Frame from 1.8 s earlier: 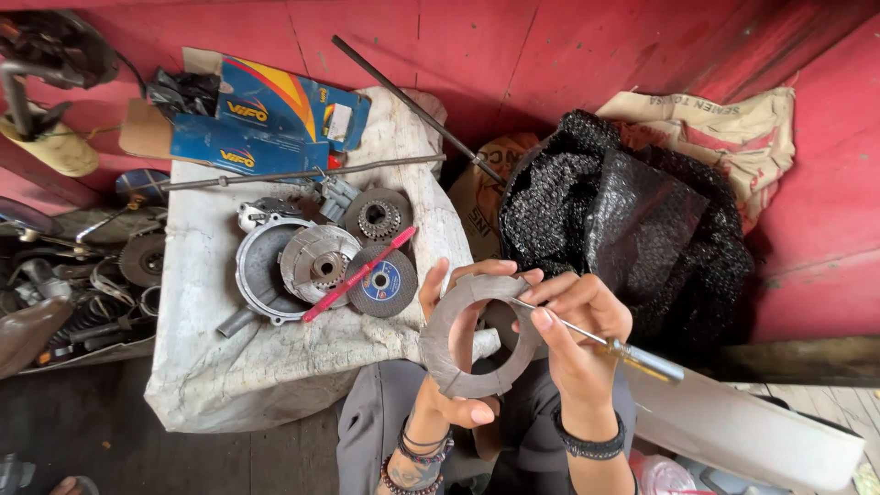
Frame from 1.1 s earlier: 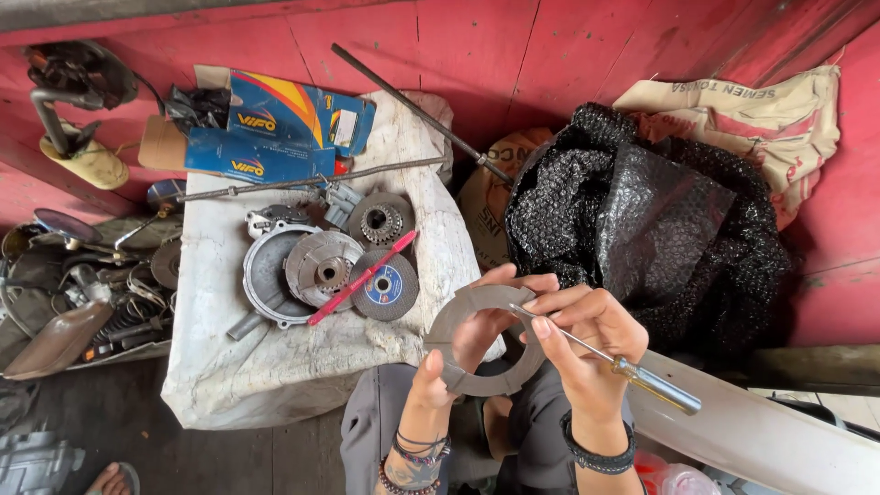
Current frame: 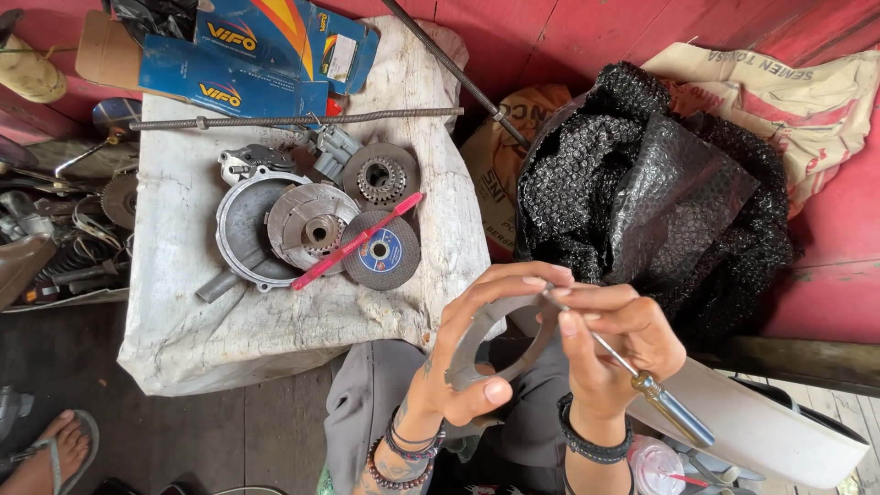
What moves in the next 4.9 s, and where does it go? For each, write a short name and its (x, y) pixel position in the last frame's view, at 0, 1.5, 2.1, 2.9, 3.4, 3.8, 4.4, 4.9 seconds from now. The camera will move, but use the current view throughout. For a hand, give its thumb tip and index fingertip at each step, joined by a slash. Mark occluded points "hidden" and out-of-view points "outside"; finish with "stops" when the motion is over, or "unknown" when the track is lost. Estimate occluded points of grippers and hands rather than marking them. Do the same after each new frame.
grey ring-shaped clutch plate: (503, 342) (501, 348) (500, 343) (503, 342) (509, 341) (505, 341) (496, 336) (476, 331)
screwdriver with clear handle: (630, 368) (632, 375) (629, 374) (631, 369) (633, 362) (631, 367) (620, 372) (649, 359)
left hand: (506, 385)/(543, 287) (498, 392)/(542, 296) (493, 385)/(535, 279) (498, 381)/(535, 276) (503, 384)/(534, 268) (497, 383)/(531, 268) (473, 375)/(512, 258) (406, 341)/(493, 255)
right hand: (567, 310)/(588, 333) (559, 315)/(579, 335) (561, 309)/(577, 330) (571, 304)/(591, 327) (573, 299)/(588, 320) (567, 305)/(586, 326) (541, 313)/(564, 333) (590, 316)/(603, 322)

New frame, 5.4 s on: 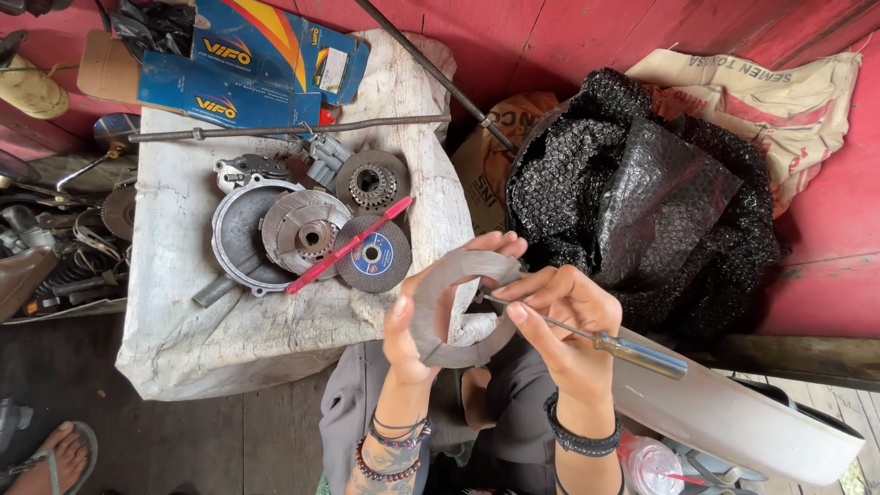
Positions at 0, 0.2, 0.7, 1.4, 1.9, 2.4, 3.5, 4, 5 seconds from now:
grey ring-shaped clutch plate: (466, 308) (490, 303) (465, 309) (476, 324) (474, 325) (476, 327) (480, 333) stops
screwdriver with clear handle: (587, 336) (603, 324) (603, 342) (588, 368) (596, 365) (603, 359) (597, 367) (596, 373) (598, 377)
left hand: (405, 298)/(498, 249) (416, 300)/(493, 220) (451, 362)/(476, 222) (431, 354)/(517, 252) (434, 363)/(516, 256) (441, 373)/(518, 265) (450, 384)/(523, 274) stops
right hand: (514, 301)/(531, 312) (542, 281)/(557, 297) (536, 294)/(551, 308) (537, 309)/(547, 318) (535, 310)/(551, 323) (540, 300)/(557, 322) (543, 309)/(557, 329) (536, 317)/(551, 334) (537, 314)/(552, 333)

